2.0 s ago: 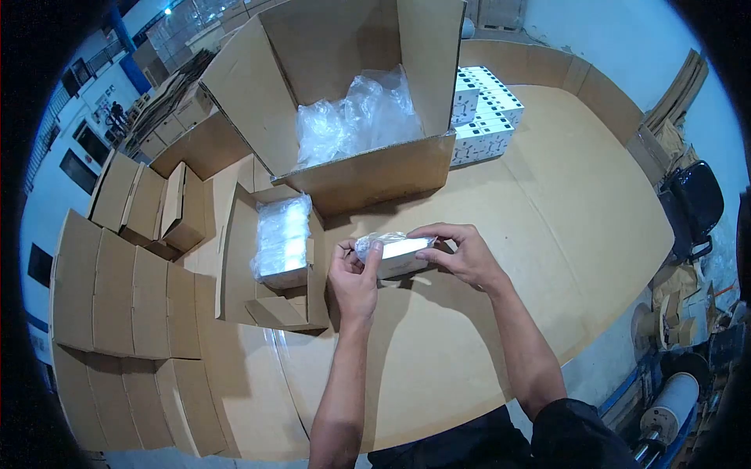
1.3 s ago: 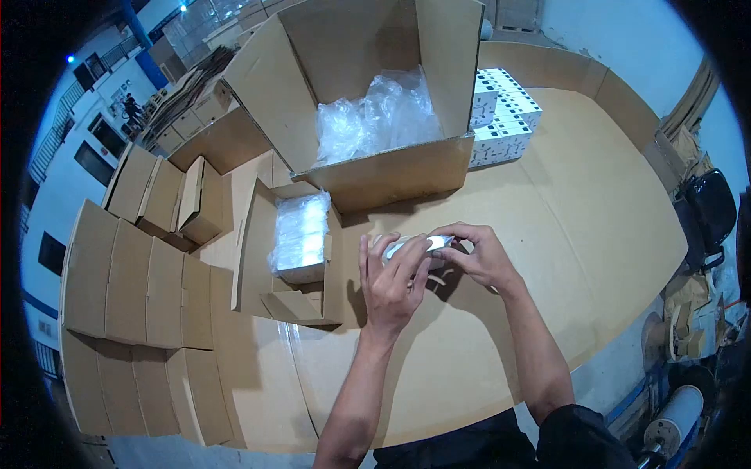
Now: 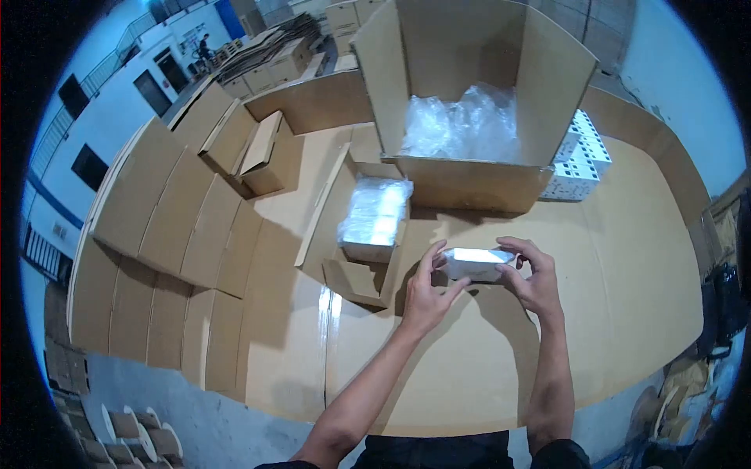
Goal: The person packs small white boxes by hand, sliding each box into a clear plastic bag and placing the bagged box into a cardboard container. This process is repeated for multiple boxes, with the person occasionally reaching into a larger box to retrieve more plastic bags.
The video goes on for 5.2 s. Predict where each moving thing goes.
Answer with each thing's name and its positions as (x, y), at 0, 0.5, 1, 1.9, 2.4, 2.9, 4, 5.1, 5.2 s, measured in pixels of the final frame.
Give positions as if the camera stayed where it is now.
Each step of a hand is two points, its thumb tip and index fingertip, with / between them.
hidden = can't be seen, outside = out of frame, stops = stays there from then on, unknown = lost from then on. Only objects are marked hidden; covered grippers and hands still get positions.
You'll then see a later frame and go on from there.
small white box in clear plastic bag: (479, 264) (454, 234) (371, 229) (360, 245) (364, 251) stops
small white box with red logo: hidden hidden hidden hidden hidden hidden (603, 167) (591, 224) (577, 228)
left hand: (470, 280)/(446, 242) (426, 386)/(422, 358) (421, 384)/(419, 361) (421, 382)/(421, 360) (427, 376)/(427, 353) (469, 307)/(468, 282) (485, 269)/(488, 246) (485, 267)/(485, 241) (484, 263)/(483, 240)
right hand: (503, 267)/(504, 242) (487, 256)/(499, 225) (412, 251)/(408, 229) (394, 260)/(377, 245) (410, 271)/(384, 248) (500, 245)/(480, 209) (604, 192)/(606, 157) (598, 236)/(602, 221) (584, 242)/(589, 226)

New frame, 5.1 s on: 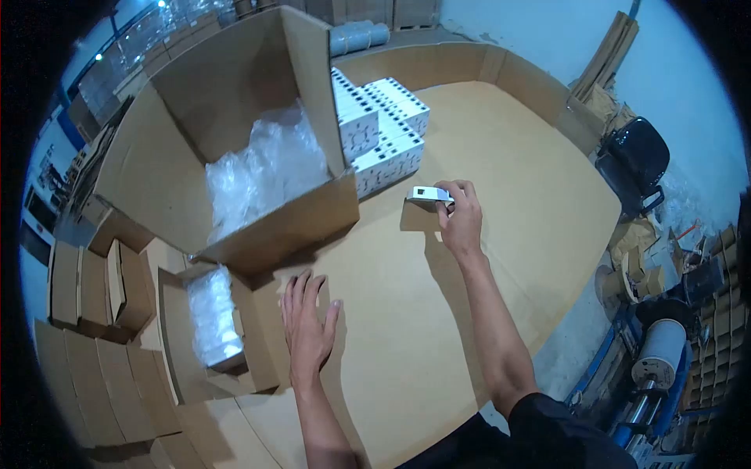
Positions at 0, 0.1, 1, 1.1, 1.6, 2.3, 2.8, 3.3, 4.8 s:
small white box with red logo: (429, 197) (413, 213) (307, 275) (309, 277) stops
left hand: (338, 305)/(323, 281) (333, 303)/(320, 282) (306, 293)/(289, 281) (310, 298)/(293, 282) (305, 301)/(294, 285) (245, 266)/(243, 251) (251, 222)/(245, 187) (247, 216)/(236, 205) (238, 248)/(254, 244)
right hand: (445, 203)/(441, 187) (430, 219)/(426, 202) (342, 282)/(340, 272) (344, 281)/(345, 268) (345, 282)/(346, 261) (364, 265)/(356, 244) (364, 264)/(356, 247) (363, 268)/(353, 250) (371, 273)/(363, 259)

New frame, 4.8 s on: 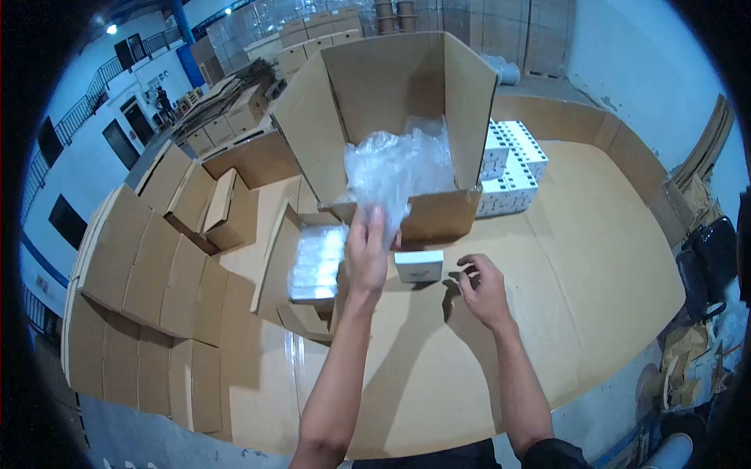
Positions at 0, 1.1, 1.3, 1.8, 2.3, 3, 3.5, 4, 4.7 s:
clear plastic bag: (381, 197) (417, 295) (407, 286) (420, 309) (419, 317) (412, 309) (424, 320) (421, 315) (405, 297)
left hand: (382, 208)/(394, 211) (385, 287)/(396, 297) (368, 287)/(382, 288) (394, 291)/(392, 284) (387, 289)/(388, 290) (371, 287)/(373, 295) (400, 291)/(395, 281) (400, 286)/(398, 301) (370, 282)/(373, 298)
right hand: (468, 276)/(466, 262) (442, 284)/(446, 295) (443, 292)/(446, 299) (452, 290)/(449, 292) (448, 290)/(444, 286) (452, 273)/(448, 279) (436, 300)/(433, 296) (445, 285)/(448, 287) (437, 295)/(445, 276)

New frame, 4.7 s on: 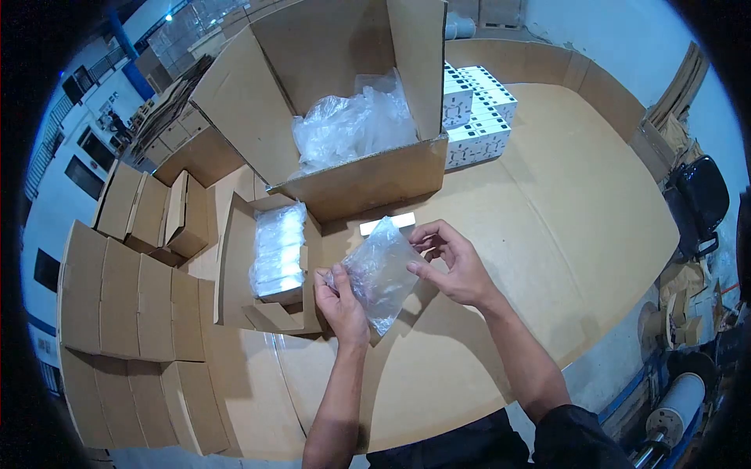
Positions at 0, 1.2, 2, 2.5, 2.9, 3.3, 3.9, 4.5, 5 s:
clear plastic bag: (378, 273) (392, 269) (401, 292) (383, 273) (385, 283) (389, 288) (396, 288) stops
left hand: (337, 263)/(343, 280) (351, 264)/(341, 265) (386, 266)/(389, 265) (365, 264)/(363, 263) (344, 264)/(351, 267) (347, 265)/(350, 261) (360, 266)/(375, 273) (371, 270)/(379, 274) (366, 270)/(375, 273)
right hand: (413, 266)/(419, 243) (426, 253)/(426, 255) (420, 268)/(426, 266) (403, 252)/(411, 254) (413, 247)/(417, 262) (422, 244)/(417, 261) (432, 232)/(429, 229) (413, 266)/(413, 251) (424, 262)/(428, 249)

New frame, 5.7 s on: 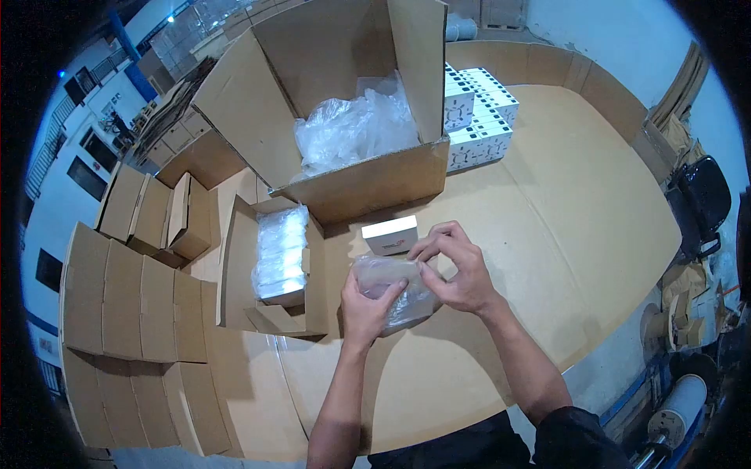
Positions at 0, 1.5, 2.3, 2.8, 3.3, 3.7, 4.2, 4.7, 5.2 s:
small white box with red logo: (391, 236) (391, 236) (392, 237) (411, 208) (411, 211) (410, 227) (413, 241) (400, 251) (390, 248)
clear plastic bag: (397, 290) (412, 288) (400, 280) (403, 283) (402, 284) (401, 283) (404, 289) (401, 288) (392, 286)
left hand: (409, 282)/(386, 263) (420, 295)/(405, 272) (411, 290)/(395, 270) (415, 294)/(398, 272) (412, 292)/(396, 272) (410, 291)/(395, 272) (411, 293)/(396, 271) (401, 281)/(392, 269) (375, 261)/(382, 258)
right hand: (430, 267)/(429, 259) (431, 255)/(426, 251) (416, 240)/(411, 221) (441, 221)/(451, 206) (448, 218)/(455, 214) (447, 222)/(455, 218) (446, 222)/(452, 218) (429, 231)/(434, 228) (409, 269)/(410, 217)

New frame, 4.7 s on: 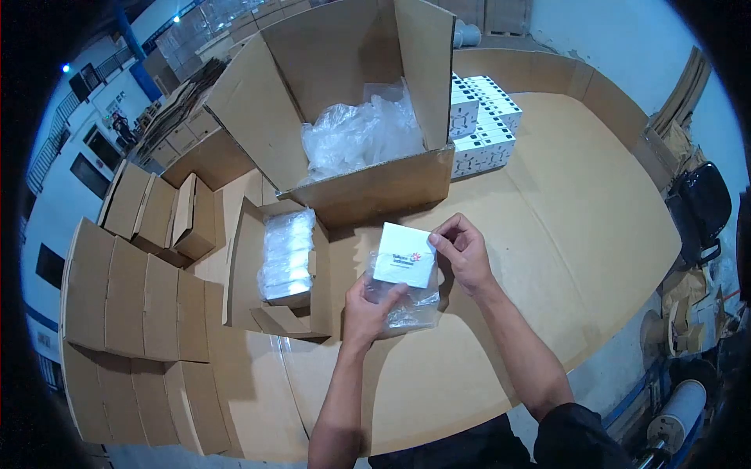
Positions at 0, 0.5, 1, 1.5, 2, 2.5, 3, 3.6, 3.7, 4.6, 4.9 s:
small white box with red logo: (405, 256) (395, 252) (399, 270) (401, 281) stops
clear plastic bag: (405, 292) (397, 289) (401, 287) (399, 280) stops
left hand: (406, 285)/(397, 273) (381, 265)/(387, 262) (364, 265)/(382, 262) (365, 263)/(382, 249) (360, 264)/(377, 246) (392, 273)/(387, 261) (387, 276)/(388, 270) (384, 264)/(372, 261) (383, 262)/(372, 260) (385, 265)/(373, 260) (386, 272)/(358, 256)
right hand: (433, 237)/(439, 233) (414, 273)/(416, 222) (422, 263)/(414, 239) (430, 251)/(418, 247) (426, 256)/(416, 243) (415, 277)/(408, 256) (418, 273)/(414, 270) (422, 259)/(433, 259) (427, 255)/(431, 249) (423, 276)/(415, 260) (423, 274)/(417, 260)

